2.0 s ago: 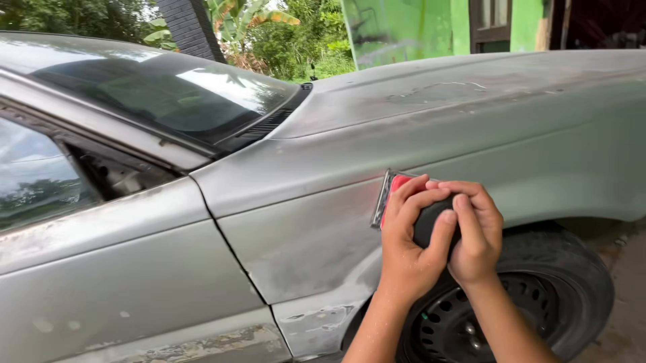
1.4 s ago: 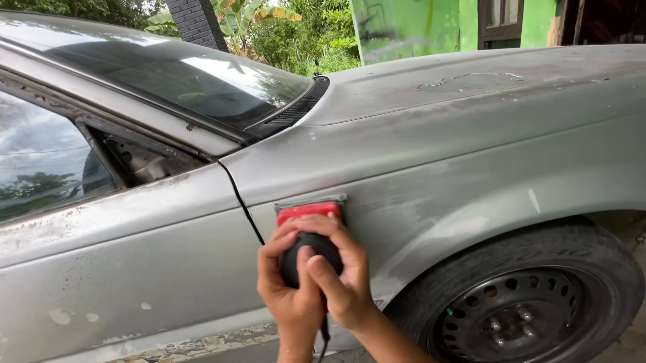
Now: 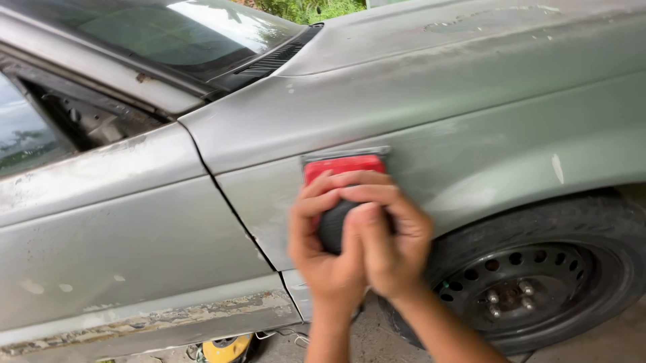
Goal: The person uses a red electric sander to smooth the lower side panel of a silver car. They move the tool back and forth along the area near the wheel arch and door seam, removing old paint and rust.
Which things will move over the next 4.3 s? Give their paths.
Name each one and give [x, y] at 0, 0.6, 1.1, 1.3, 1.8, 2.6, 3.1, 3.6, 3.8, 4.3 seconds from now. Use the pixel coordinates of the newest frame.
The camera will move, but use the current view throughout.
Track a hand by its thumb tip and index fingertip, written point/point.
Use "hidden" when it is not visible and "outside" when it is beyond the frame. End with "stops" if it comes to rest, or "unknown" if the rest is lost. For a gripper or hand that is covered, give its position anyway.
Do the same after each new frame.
red and black electric sander: [347, 206] [321, 212] [320, 214] [370, 197] [308, 220] [385, 201] [283, 225] [302, 218] [367, 200] [311, 214]
left hand: [354, 218]/[335, 208] [341, 222]/[322, 207] [333, 225]/[322, 212] [388, 207]/[374, 190] [322, 229]/[308, 212] [408, 210]/[387, 192] [288, 231]/[282, 216] [303, 224]/[294, 207] [386, 208]/[369, 187] [318, 220]/[303, 198]
right hand: [368, 211]/[347, 203] [361, 209]/[343, 202] [339, 213]/[327, 207] [420, 190]/[402, 184] [349, 214]/[334, 203] [443, 193]/[408, 189] [299, 227]/[286, 213] [314, 223]/[299, 208] [418, 195]/[396, 185] [362, 205]/[347, 191]

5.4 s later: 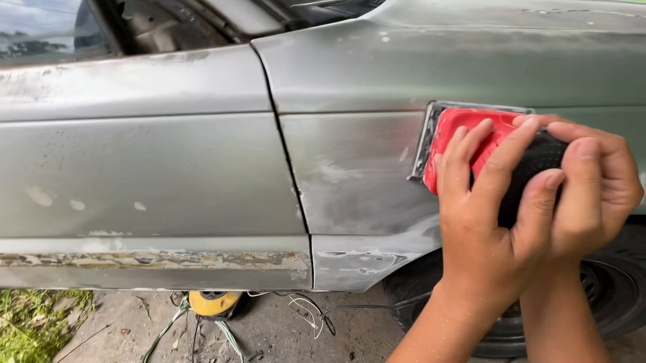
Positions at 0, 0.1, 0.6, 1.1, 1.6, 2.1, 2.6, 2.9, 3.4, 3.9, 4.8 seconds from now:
red and black electric sander: [502, 160] [473, 163] [415, 162] [454, 157] [384, 173] [313, 175] [396, 169] [441, 163] [432, 166] [387, 167] [387, 159]
left hand: [542, 182]/[526, 137] [511, 181]/[503, 143] [436, 178]/[432, 137] [482, 173]/[471, 136] [398, 191]/[389, 148] [297, 185]/[278, 160] [397, 178]/[375, 149] [464, 175]/[438, 140] [460, 176]/[437, 142] [401, 177]/[384, 142] [377, 174]/[363, 140]
right hand: [576, 151]/[547, 144] [547, 152]/[521, 145] [486, 157]/[455, 147] [551, 155]/[520, 148] [443, 169]/[423, 154] [317, 162]/[292, 159] [428, 155]/[390, 153] [491, 148]/[448, 146] [489, 150]/[447, 149] [429, 156]/[395, 151] [437, 242]/[400, 157]

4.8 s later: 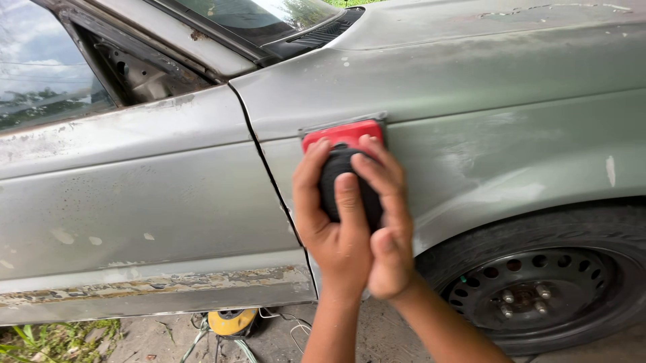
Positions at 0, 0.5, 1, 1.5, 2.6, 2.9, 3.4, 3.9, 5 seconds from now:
red and black electric sander: [347, 171] [402, 170] [302, 179] [340, 171] [309, 179] [325, 178] [429, 171] [359, 174] [428, 170]
left hand: [342, 185]/[329, 157] [417, 191]/[404, 152] [289, 197]/[274, 164] [332, 186]/[314, 154] [299, 198]/[290, 164] [312, 195]/[303, 161] [440, 188]/[424, 152] [356, 191]/[343, 157] [439, 190]/[421, 154]
right hand: [387, 238]/[359, 168] [445, 196]/[446, 155] [311, 207]/[307, 170] [356, 195]/[349, 159] [325, 207]/[324, 171] [341, 204]/[337, 169] [469, 193]/[474, 157] [384, 198]/[386, 162] [467, 196]/[473, 157]

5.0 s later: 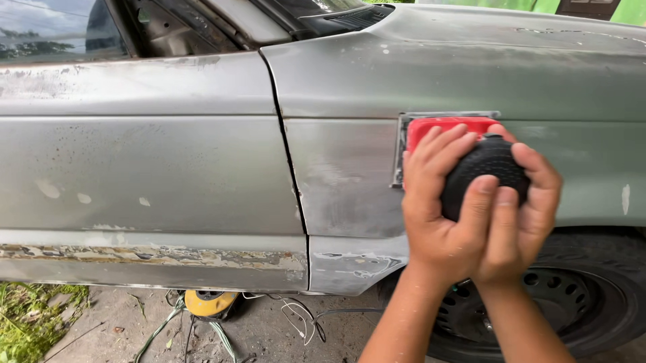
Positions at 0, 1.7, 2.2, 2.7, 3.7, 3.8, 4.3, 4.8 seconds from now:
red and black electric sander: [470, 164] [273, 178] [274, 192] [280, 211] [316, 211] [336, 235] [331, 220] [286, 225]
left hand: [484, 185]/[469, 145] [290, 190]/[288, 158] [288, 212]/[287, 177] [294, 235]/[295, 196] [278, 245]/[286, 205] [305, 270]/[314, 229] [316, 253]/[319, 217] [279, 248]/[290, 209]

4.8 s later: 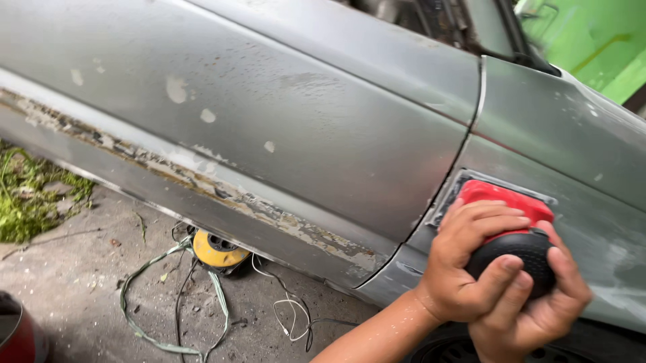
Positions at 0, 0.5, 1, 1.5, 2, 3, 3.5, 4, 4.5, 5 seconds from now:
red and black electric sander: [503, 242] [499, 234] [486, 226] [485, 212] [501, 208] [483, 247] [516, 190] [493, 235] [502, 221] [518, 194]
left hand: [515, 267]/[524, 231] [508, 257]/[526, 228] [496, 243]/[510, 213] [480, 218]/[498, 191] [479, 213]/[501, 186] [422, 242]/[452, 229] [457, 184]/[487, 164] [448, 234]/[475, 220] [453, 223]/[483, 205] [468, 186]/[496, 163]
right hand: [528, 279]/[558, 262] [549, 252]/[564, 233] [549, 233]/[520, 196] [501, 233]/[540, 219] [494, 233]/[528, 213] [448, 258]/[461, 255] [476, 203]/[507, 188] [455, 252]/[482, 242] [460, 241]/[491, 229] [486, 204]/[519, 186]

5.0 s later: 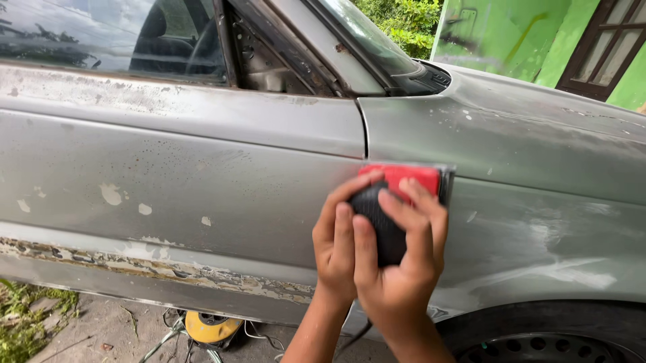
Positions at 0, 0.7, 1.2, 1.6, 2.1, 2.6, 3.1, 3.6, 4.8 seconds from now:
red and black electric sander: [390, 211] [394, 239] [405, 237] [399, 205] [398, 220] [391, 250] [388, 236] [381, 231] [374, 304]
left hand: [344, 217]/[369, 188] [357, 250]/[384, 225] [388, 248]/[410, 222] [375, 214]/[396, 186] [379, 224]/[398, 200] [377, 260]/[399, 235] [381, 244]/[396, 218] [373, 234]/[387, 209] [330, 318]/[362, 293]
right hand: [367, 227]/[388, 204] [381, 264]/[405, 243] [416, 257]/[444, 237] [406, 221]/[437, 198] [411, 231]/[442, 211] [413, 264]/[443, 246] [425, 246]/[453, 228] [392, 234]/[414, 220] [357, 325]/[374, 318]

